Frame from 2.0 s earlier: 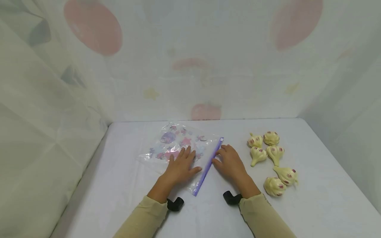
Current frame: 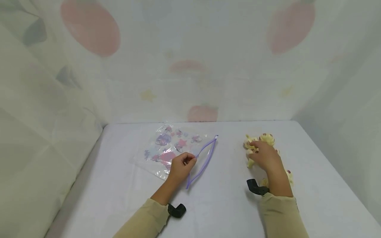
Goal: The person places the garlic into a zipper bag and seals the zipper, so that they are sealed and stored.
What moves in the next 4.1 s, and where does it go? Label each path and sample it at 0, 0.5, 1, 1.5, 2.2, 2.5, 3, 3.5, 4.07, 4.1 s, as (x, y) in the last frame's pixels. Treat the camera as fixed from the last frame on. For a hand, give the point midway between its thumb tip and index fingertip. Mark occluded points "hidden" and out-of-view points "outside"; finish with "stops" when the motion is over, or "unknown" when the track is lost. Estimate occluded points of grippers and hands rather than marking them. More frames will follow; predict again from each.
cream garlic bulb with purple spots: (251, 156) (238, 156) (234, 156) (230, 156) (210, 158) (207, 162) (201, 149) (199, 150) (191, 148) (191, 148)
left hand: (192, 160) (192, 160) (193, 160) (192, 161) (194, 162) (196, 164) (197, 166) (195, 168) (191, 163) (191, 162)
right hand: (245, 149) (237, 153) (232, 153) (228, 154) (206, 159) (202, 164) (203, 155) (199, 150) (193, 153) (193, 153)

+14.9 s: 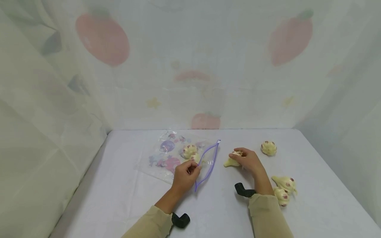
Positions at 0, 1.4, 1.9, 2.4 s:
cream garlic bulb with purple spots: (235, 159) (228, 152) (217, 154) (210, 156)
right hand: (229, 153) (223, 152) (211, 153) (207, 159)

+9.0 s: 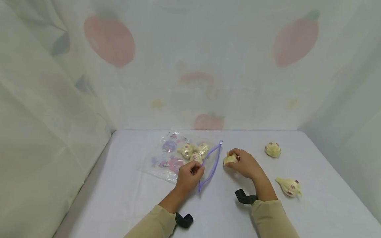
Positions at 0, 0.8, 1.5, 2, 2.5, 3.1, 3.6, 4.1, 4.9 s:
cream garlic bulb with purple spots: (231, 161) (230, 158) (231, 158) (231, 159) (233, 158) (221, 158) (211, 163) (210, 162) (198, 156)
right hand: (223, 160) (226, 157) (227, 155) (228, 156) (229, 154) (217, 155) (208, 163) (208, 163) (202, 164)

